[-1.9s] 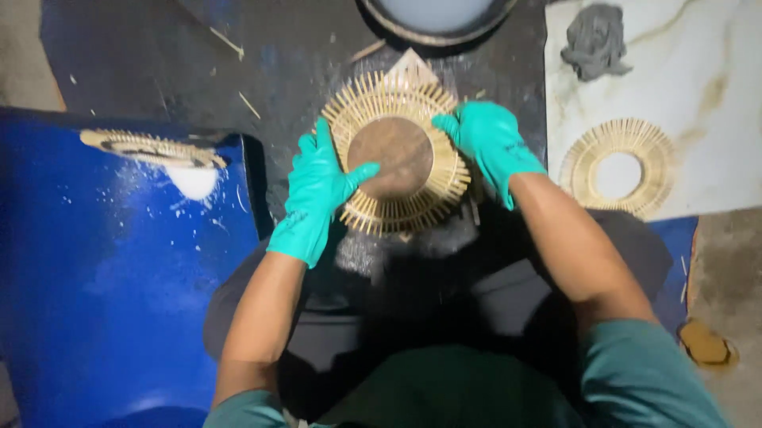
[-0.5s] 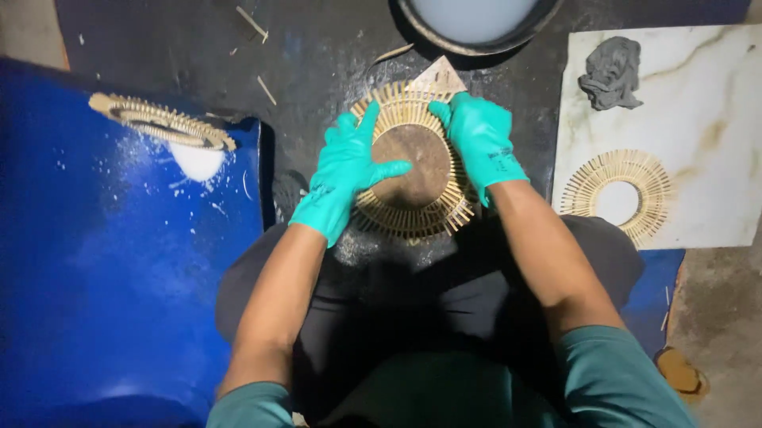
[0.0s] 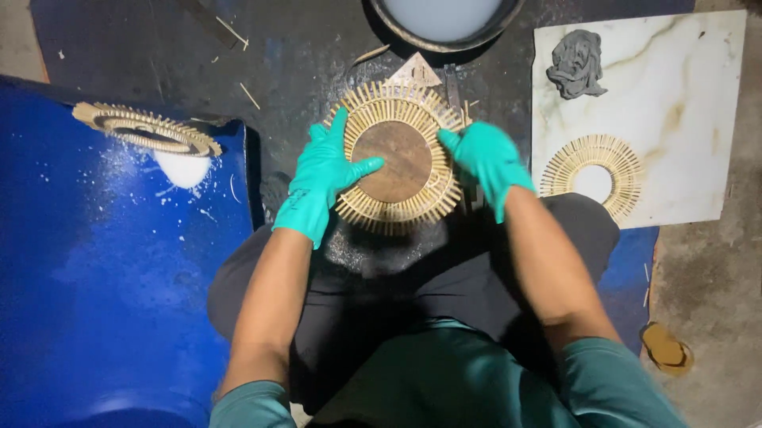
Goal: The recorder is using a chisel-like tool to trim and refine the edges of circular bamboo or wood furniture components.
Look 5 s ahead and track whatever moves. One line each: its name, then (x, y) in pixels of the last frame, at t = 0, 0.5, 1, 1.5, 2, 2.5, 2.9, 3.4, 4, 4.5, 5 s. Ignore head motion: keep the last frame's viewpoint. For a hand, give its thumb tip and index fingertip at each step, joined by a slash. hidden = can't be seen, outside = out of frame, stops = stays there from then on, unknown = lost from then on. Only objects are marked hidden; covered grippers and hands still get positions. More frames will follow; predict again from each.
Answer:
spoked bamboo ring with wooden center disc: (392, 158) (388, 151) (384, 145) (399, 164) (403, 160) (396, 154) (406, 155) (491, 144) (390, 137) (390, 145) (378, 127)
left hand: (377, 167)/(339, 107) (338, 147)/(308, 121) (314, 151)/(316, 150) (368, 169)/(323, 137) (397, 181)/(346, 141) (387, 179)/(317, 144) (339, 158)/(354, 148) (497, 173)/(491, 132) (404, 159)/(393, 106) (403, 177)/(402, 109) (402, 160)/(364, 95)
right hand: (443, 129)/(467, 141) (475, 106)/(475, 136) (433, 138)/(447, 148) (453, 125)/(472, 136) (448, 107)/(470, 116) (451, 146)/(460, 135) (449, 133)/(452, 125) (494, 112)/(490, 108) (449, 140)/(467, 136) (449, 153)/(458, 136) (461, 142)/(470, 123)

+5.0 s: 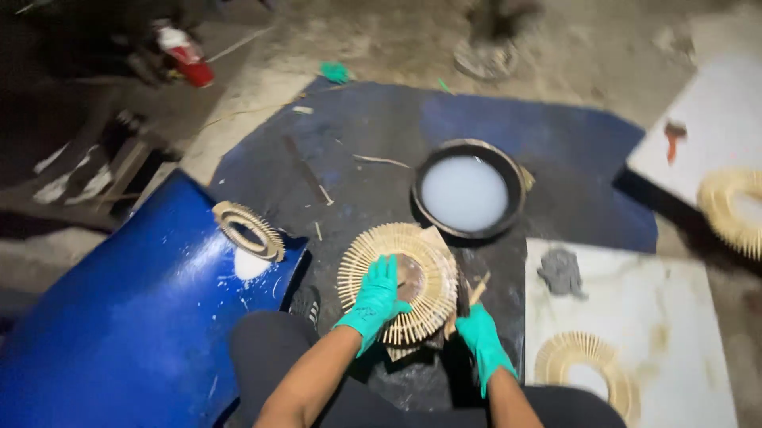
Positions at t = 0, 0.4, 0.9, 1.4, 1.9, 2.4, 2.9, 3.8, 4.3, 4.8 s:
spoked bamboo ring with wooden center disc: (396, 282) (397, 272) (403, 268) (397, 271) stops
long dark metal chisel-like blade: (463, 303) (485, 349) (538, 353) (468, 407) (456, 380) (454, 385) (458, 375) (451, 373) (458, 371) (452, 375)
left hand: (409, 311)/(392, 258) (397, 295)/(387, 255) (414, 287)/(396, 255) (415, 296)/(397, 251) (419, 299)/(401, 256) (418, 304)/(406, 259) (416, 306)/(409, 261) (420, 304)/(411, 263) stops
right hand: (459, 319)/(468, 307) (485, 313)/(503, 294) (530, 340)/(539, 322) (472, 352)/(476, 333) (457, 342)/(458, 329) (460, 343)/(462, 330) (459, 340)/(461, 328) stops

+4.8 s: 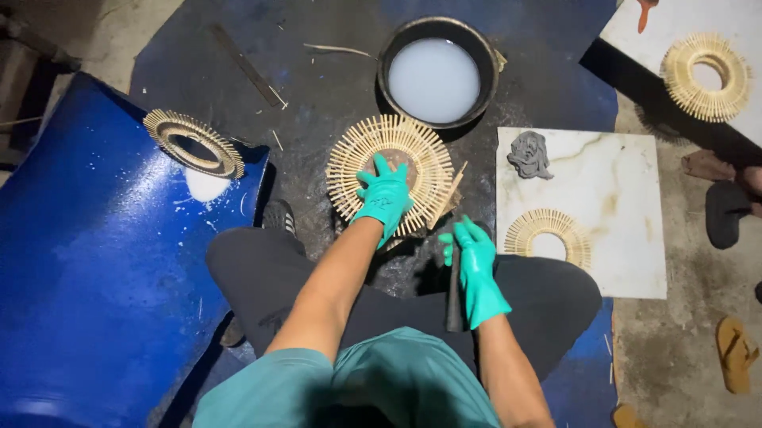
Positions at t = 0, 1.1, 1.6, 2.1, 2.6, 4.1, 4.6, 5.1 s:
left hand: (411, 205)/(405, 163) (416, 204)/(409, 167) (413, 205)/(407, 165) (413, 198)/(377, 158) (414, 197)/(379, 161) (412, 204)/(381, 159) stops

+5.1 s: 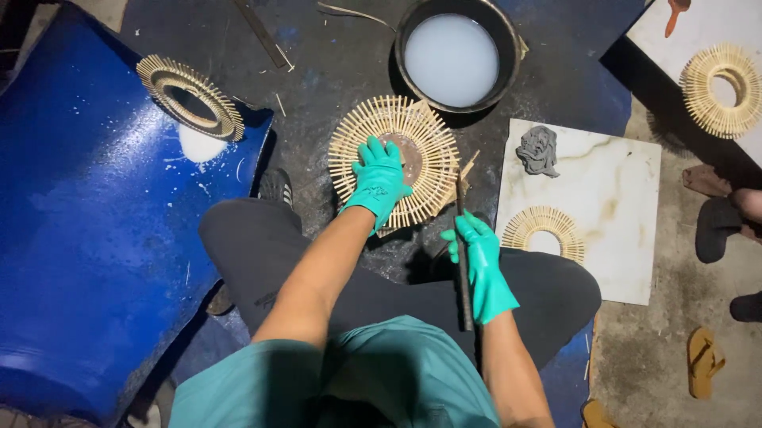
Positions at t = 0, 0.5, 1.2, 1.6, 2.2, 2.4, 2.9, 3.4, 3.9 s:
left hand: (410, 193)/(388, 141) (404, 198)/(390, 143) (413, 190)/(399, 143) (407, 185)/(402, 145) (406, 181)/(406, 151) (405, 180)/(406, 149) (400, 192)/(397, 138) stops

